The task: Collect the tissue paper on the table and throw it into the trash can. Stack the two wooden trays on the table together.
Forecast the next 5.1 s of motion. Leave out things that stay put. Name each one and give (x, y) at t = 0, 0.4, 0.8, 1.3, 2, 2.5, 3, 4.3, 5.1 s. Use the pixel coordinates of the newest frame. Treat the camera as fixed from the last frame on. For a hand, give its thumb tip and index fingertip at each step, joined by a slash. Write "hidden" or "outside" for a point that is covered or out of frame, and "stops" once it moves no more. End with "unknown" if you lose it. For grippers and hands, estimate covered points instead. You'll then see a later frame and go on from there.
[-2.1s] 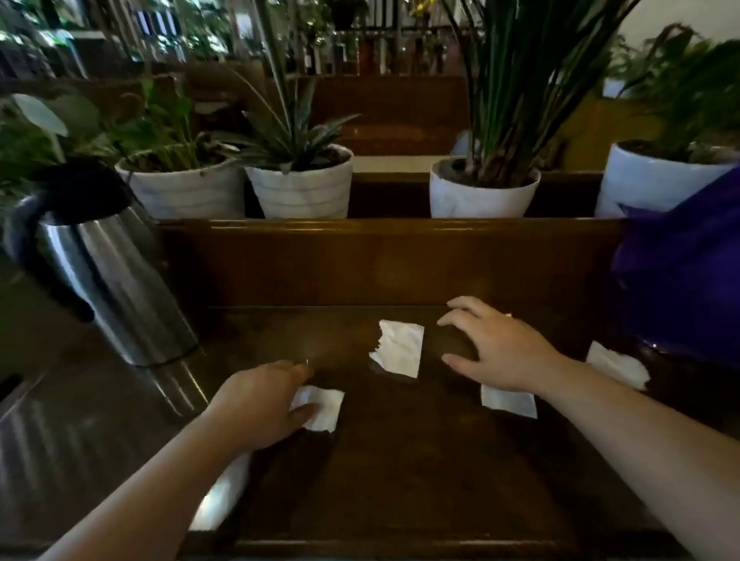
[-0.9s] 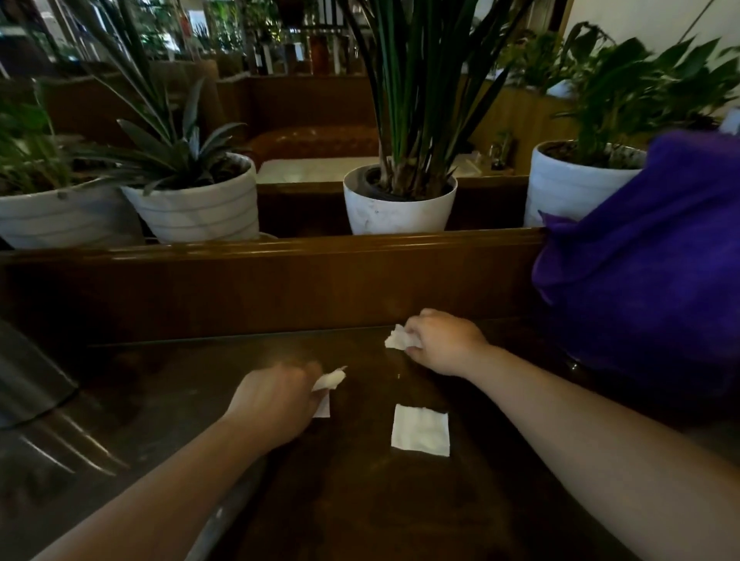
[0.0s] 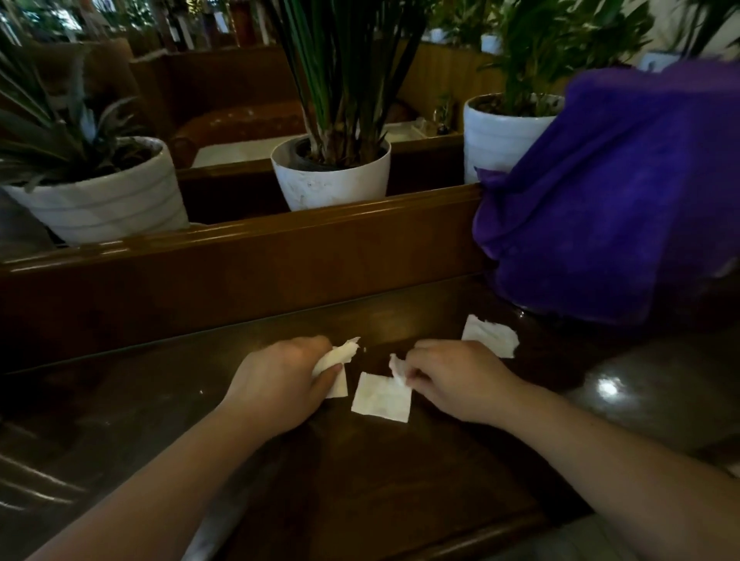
torn white tissue piece: (336, 363) (360, 349) (387, 344) (436, 360) (514, 491) outside outside hidden hidden
square white tissue piece: (383, 397) (378, 397) (457, 321) (477, 333) (611, 514) outside outside hidden hidden
left hand: (344, 361)/(346, 347) (371, 348)/(369, 331) (401, 340)/(395, 330) (454, 358)/(444, 349) (537, 497)/(529, 473) outside outside outside unknown
right hand: (402, 377)/(402, 377) (391, 409)/(391, 390) (476, 321)/(472, 318) (490, 341)/(490, 332) (622, 554)/outside outside outside outside unknown

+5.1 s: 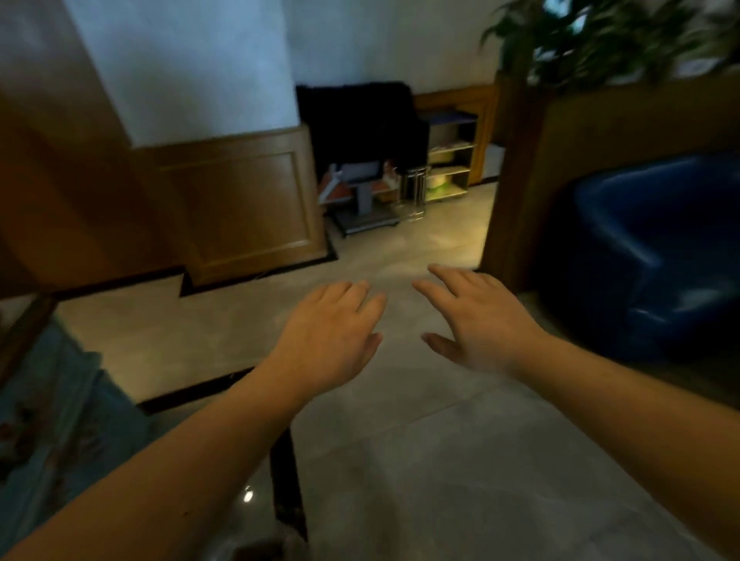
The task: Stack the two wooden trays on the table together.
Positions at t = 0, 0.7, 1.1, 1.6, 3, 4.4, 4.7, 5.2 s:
left hand: (380, 337)/(380, 293) outside outside outside outside outside outside outside
right hand: (420, 333)/(414, 273) outside outside outside outside outside outside outside

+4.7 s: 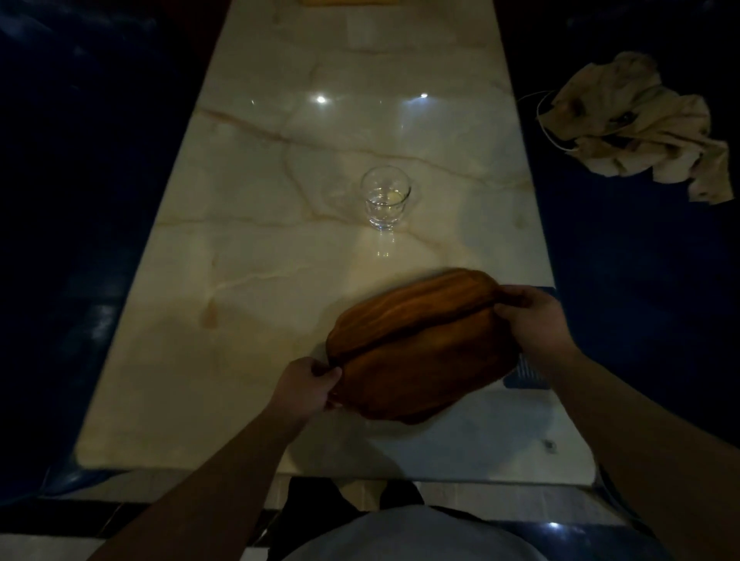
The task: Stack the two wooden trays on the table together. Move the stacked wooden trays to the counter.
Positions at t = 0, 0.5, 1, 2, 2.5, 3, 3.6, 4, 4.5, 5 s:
wooden tray with dark stripe: (421, 345) (428, 345) (430, 346) (354, 327) outside hidden hidden hidden hidden hidden
left hand: (340, 366)/(334, 382) (363, 371)/(360, 397) (369, 375)/(367, 396) (234, 336)/(238, 327) outside unknown
right hand: (497, 308)/(494, 290) (510, 306)/(503, 296) (513, 293)/(498, 288) (443, 297)/(432, 280) (54, 462)/(16, 479) unknown

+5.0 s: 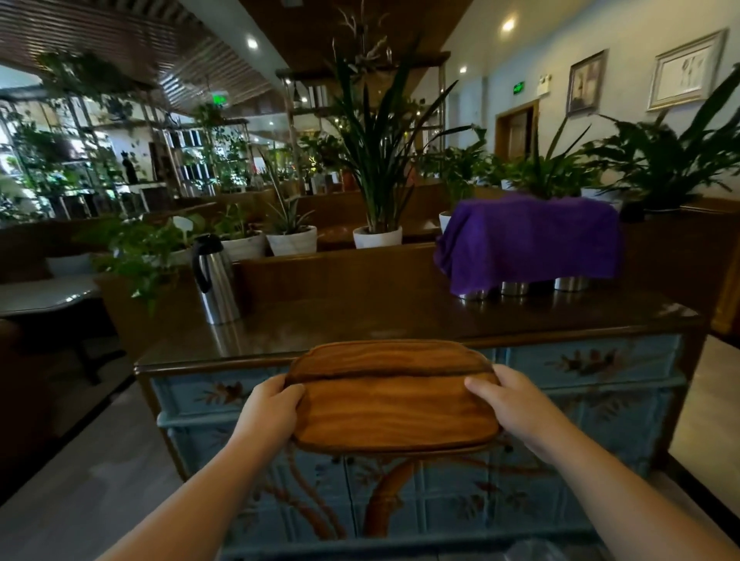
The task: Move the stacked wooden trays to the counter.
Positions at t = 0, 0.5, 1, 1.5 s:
wooden tray with dark stripe: (393, 396) (383, 315) (357, 301) (358, 302)
left hand: (300, 380)/(313, 382) (331, 313)/(334, 318) (319, 296)/(319, 299) (323, 298)/(322, 298)
right hand: (458, 369)/(455, 370) (419, 300)/(424, 304) (389, 290)/(397, 294) (387, 290)/(402, 290)

